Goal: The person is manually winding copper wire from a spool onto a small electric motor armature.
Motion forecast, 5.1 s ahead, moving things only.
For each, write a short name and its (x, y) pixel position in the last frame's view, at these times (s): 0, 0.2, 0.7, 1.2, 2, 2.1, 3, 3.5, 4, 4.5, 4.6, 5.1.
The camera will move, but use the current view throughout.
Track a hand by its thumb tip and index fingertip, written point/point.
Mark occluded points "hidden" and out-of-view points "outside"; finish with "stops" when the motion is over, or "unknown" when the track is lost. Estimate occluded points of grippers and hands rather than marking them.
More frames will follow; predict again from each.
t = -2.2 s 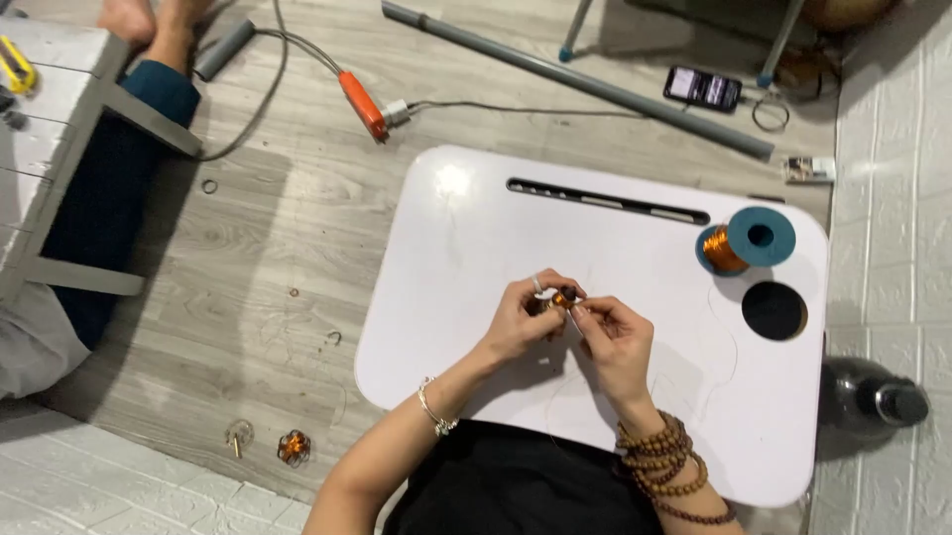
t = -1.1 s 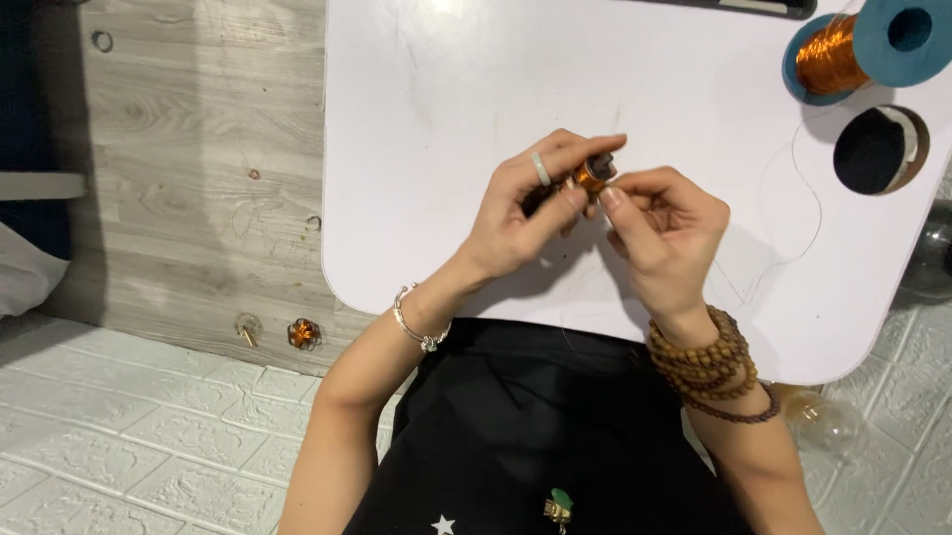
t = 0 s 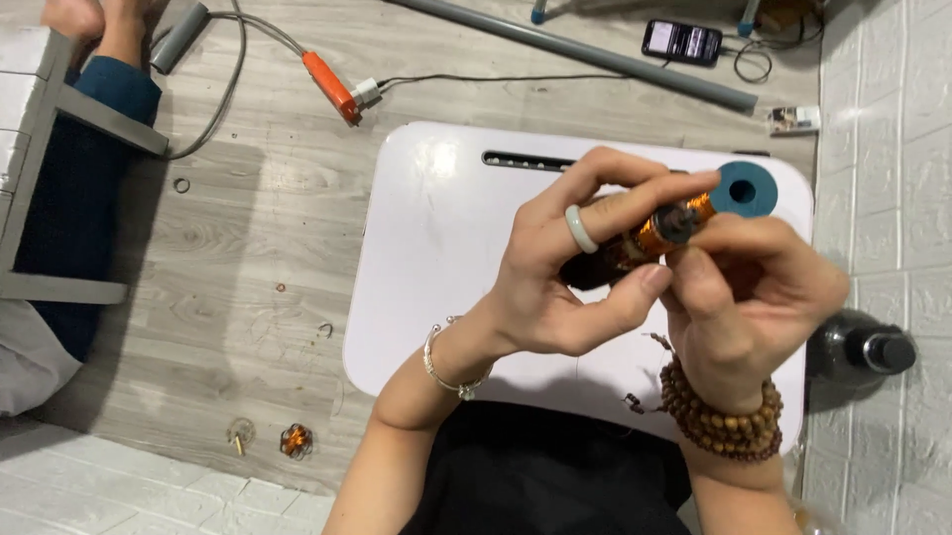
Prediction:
small motor armature with copper windings: (622, 253) (623, 273) (645, 236) (665, 243) (613, 269) (616, 263) (628, 216) (618, 223) (642, 214) (606, 235) (604, 238) (625, 222)
thin copper wire strand: (678, 250) (684, 266) (680, 241) (683, 253) (667, 264) (672, 259) (682, 218) (670, 218) (672, 211) (664, 220) (662, 221) (683, 214)
left hand: (664, 263)/(694, 178) (666, 279)/(704, 203) (660, 248)/(690, 175) (648, 255)/(699, 179) (642, 278)/(694, 193) (643, 273)/(693, 181) (655, 221)/(681, 169) (652, 233)/(671, 157) (631, 213)/(684, 155) (635, 243)/(675, 156) (634, 248)/(673, 158) (644, 228)/(690, 151)
right hand: (685, 250)/(689, 253) (689, 271)/(695, 270) (686, 242)/(687, 246) (691, 261)/(699, 261) (673, 270)/(678, 270) (676, 266)/(683, 263) (690, 212)/(683, 218) (678, 215)/(673, 221) (668, 212)/(674, 205) (657, 221)/(659, 219) (654, 223)/(658, 220) (676, 210)/(683, 204)

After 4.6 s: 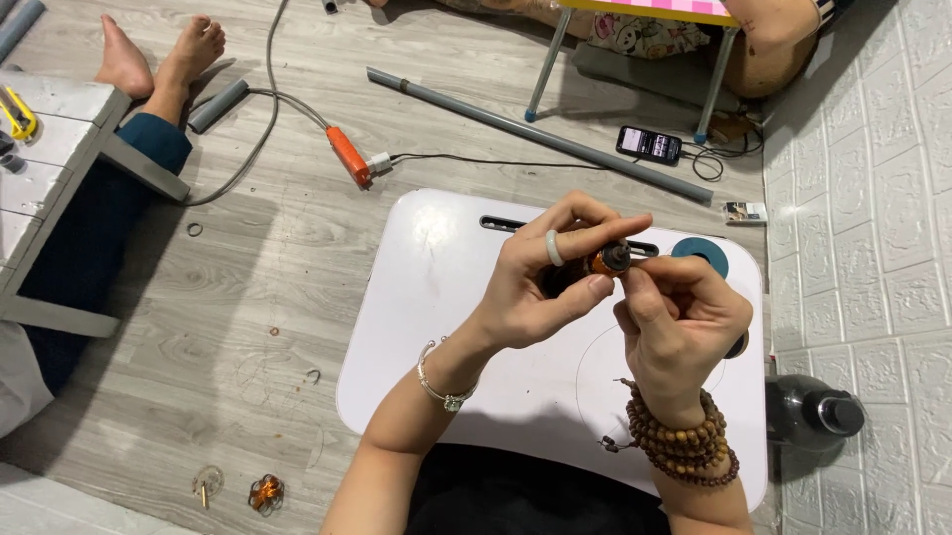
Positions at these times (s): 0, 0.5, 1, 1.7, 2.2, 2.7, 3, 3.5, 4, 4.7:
small motor armature with copper windings: (586, 267) (601, 257) (598, 267) (590, 275) (593, 272) (607, 259) (615, 263) (594, 272) (616, 256) (583, 265)
left hand: (608, 277)/(634, 211) (615, 262)/(646, 207) (621, 280)/(639, 215) (615, 287)/(636, 213) (624, 281)/(643, 218) (621, 272)/(637, 214) (613, 265)/(646, 219) (619, 277)/(640, 219) (616, 259)/(644, 207) (614, 262)/(628, 211)
right hand: (625, 269)/(628, 267) (641, 259)/(647, 255) (636, 269)/(644, 268) (630, 273)/(638, 270) (644, 267)/(647, 269) (644, 268)/(644, 272) (648, 268)/(648, 273) (642, 271)/(642, 281) (647, 264)/(648, 271) (628, 262)/(630, 261)

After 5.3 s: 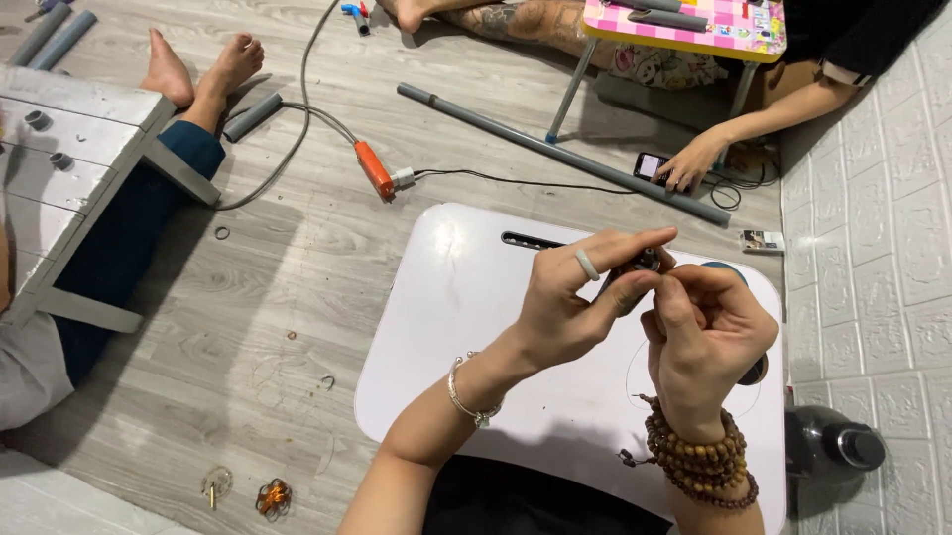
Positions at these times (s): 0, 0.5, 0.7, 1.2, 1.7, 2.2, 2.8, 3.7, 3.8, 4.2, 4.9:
small motor armature with copper windings: (631, 267) (623, 279) (628, 284) (614, 288) (612, 284) (543, 436) (530, 497) (530, 491) (530, 492) (529, 494) (536, 445)
thin copper wire strand: (663, 275) (658, 275) (661, 283) (662, 282) (668, 275) (583, 405) (569, 501) (555, 491) (553, 492) (548, 491) (558, 447)
left hand: (660, 275)/(670, 228) (638, 269)/(671, 228) (625, 280)/(670, 234) (663, 291)/(674, 236) (657, 301)/(671, 227) (560, 418)/(563, 371) (545, 482)/(552, 460) (540, 487)/(550, 461) (537, 484)/(548, 457) (527, 476)/(543, 462) (550, 459)/(552, 416)
right hand: (663, 275)/(666, 271) (662, 278)/(666, 287) (665, 282)/(667, 290) (673, 281)/(671, 280) (681, 272)/(680, 277) (585, 408)/(591, 402) (575, 501)/(581, 499) (561, 488)/(565, 491) (559, 490)/(563, 492) (549, 492)/(556, 492) (558, 446)/(563, 448)

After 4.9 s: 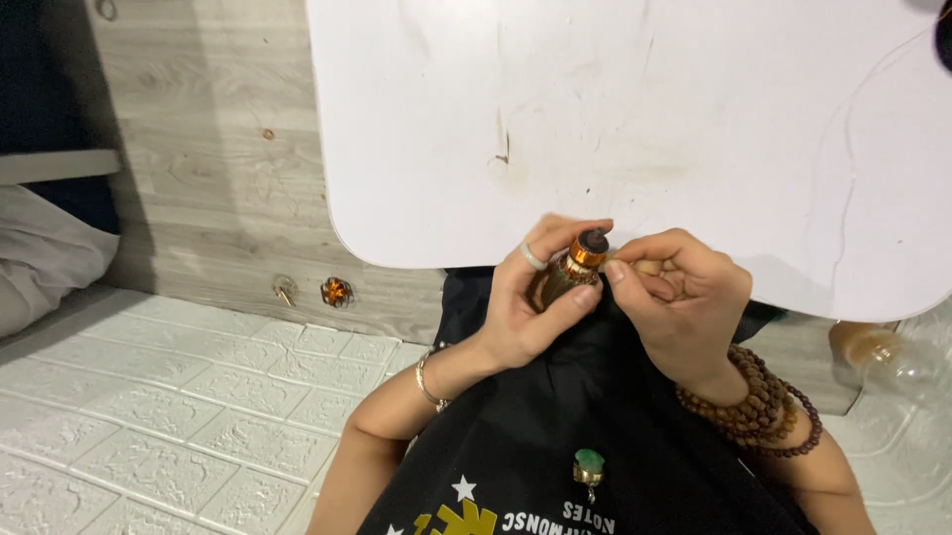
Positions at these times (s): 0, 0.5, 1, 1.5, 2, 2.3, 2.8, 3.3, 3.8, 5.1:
small motor armature with copper windings: (571, 270) (669, 242) outside hidden hidden hidden outside outside outside hidden
thin copper wire strand: (608, 260) (775, 186) outside outside outside outside outside outside outside outside
left hand: (594, 289)/(598, 223) (730, 286)/(797, 110) (772, 37)/outside unknown
right hand: (608, 260)/(616, 260) (785, 183)/(796, 181) outside outside outside outside outside outside outside unknown

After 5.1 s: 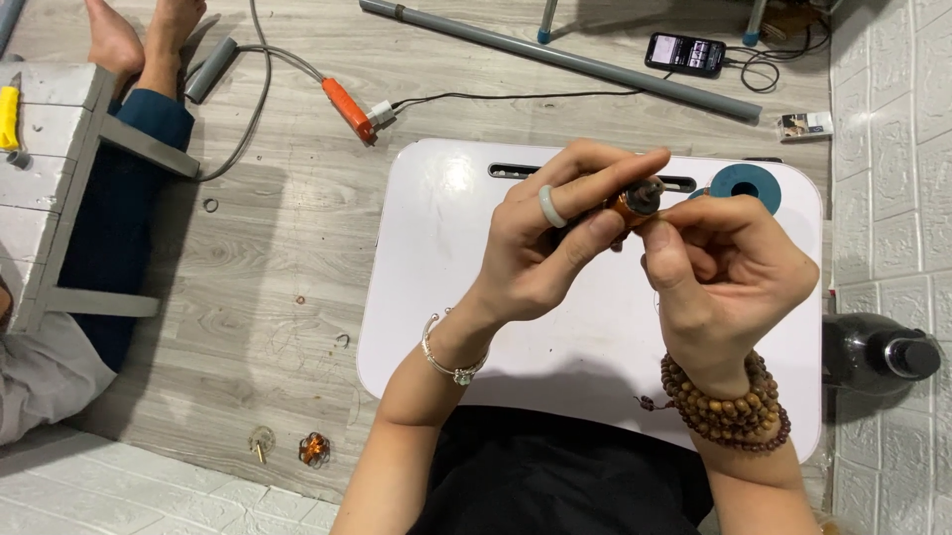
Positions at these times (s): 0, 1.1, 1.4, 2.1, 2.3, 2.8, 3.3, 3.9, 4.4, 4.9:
small motor armature with copper windings: (619, 213) (619, 218) (604, 223) (620, 223) (599, 232) (590, 239) (533, 235) (528, 243) (520, 249) (521, 252)
thin copper wire strand: (652, 220) (652, 217) (649, 220) (652, 222) (645, 227) (636, 236) (561, 202) (542, 211) stops
left hand: (616, 213)/(651, 158) (611, 212)/(656, 156) (638, 233)/(650, 160) (610, 221)/(648, 152) (616, 241)/(643, 151) (612, 249)/(645, 164) (540, 208)/(548, 160) (525, 205)/(542, 184) (527, 219)/(542, 194) (526, 215)/(545, 196)
right hand: (658, 222)/(663, 224) (655, 215)/(663, 227) (654, 221)/(659, 225) (656, 226)/(663, 229) (650, 227)/(657, 233) (639, 234)/(648, 241) (567, 202)/(567, 200) (540, 211)/(541, 210) (541, 221)/(543, 221) (543, 217)/(543, 218)

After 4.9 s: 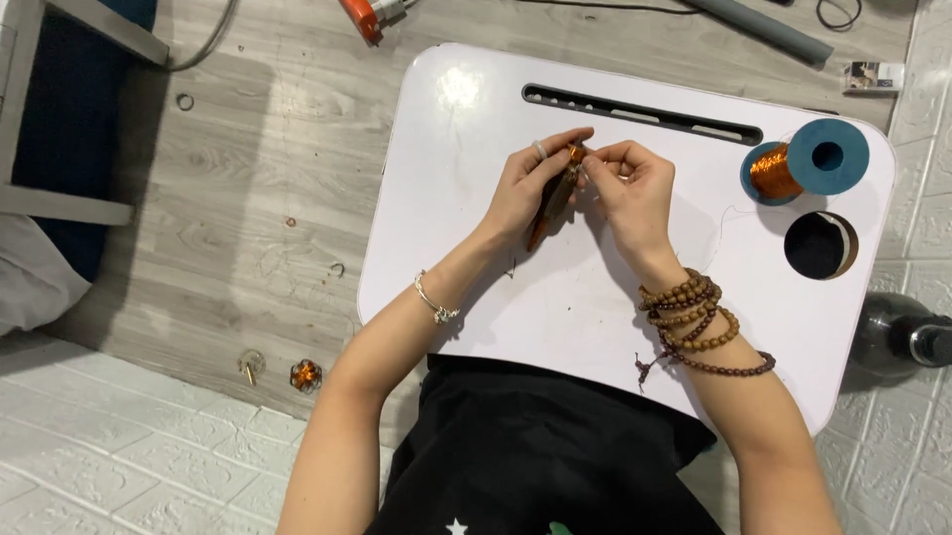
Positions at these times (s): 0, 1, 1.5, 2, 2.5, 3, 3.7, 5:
small motor armature with copper windings: (556, 198) (558, 192) (560, 187) (562, 189) (561, 183) (561, 183) (570, 184) (587, 167)
left hand: (570, 155)/(593, 132) (578, 159)/(594, 139) (576, 147)/(589, 125) (566, 146)/(575, 123) (562, 141)/(571, 116) (560, 141)/(569, 116) (572, 149)/(583, 118) (558, 133)/(559, 102)
right hand: (584, 158)/(584, 159) (589, 157)/(588, 158) (591, 154)/(590, 156) (590, 164)/(587, 162) (575, 176)/(569, 162) (574, 179)/(566, 172) (600, 149)/(599, 146) (590, 162)/(588, 154)

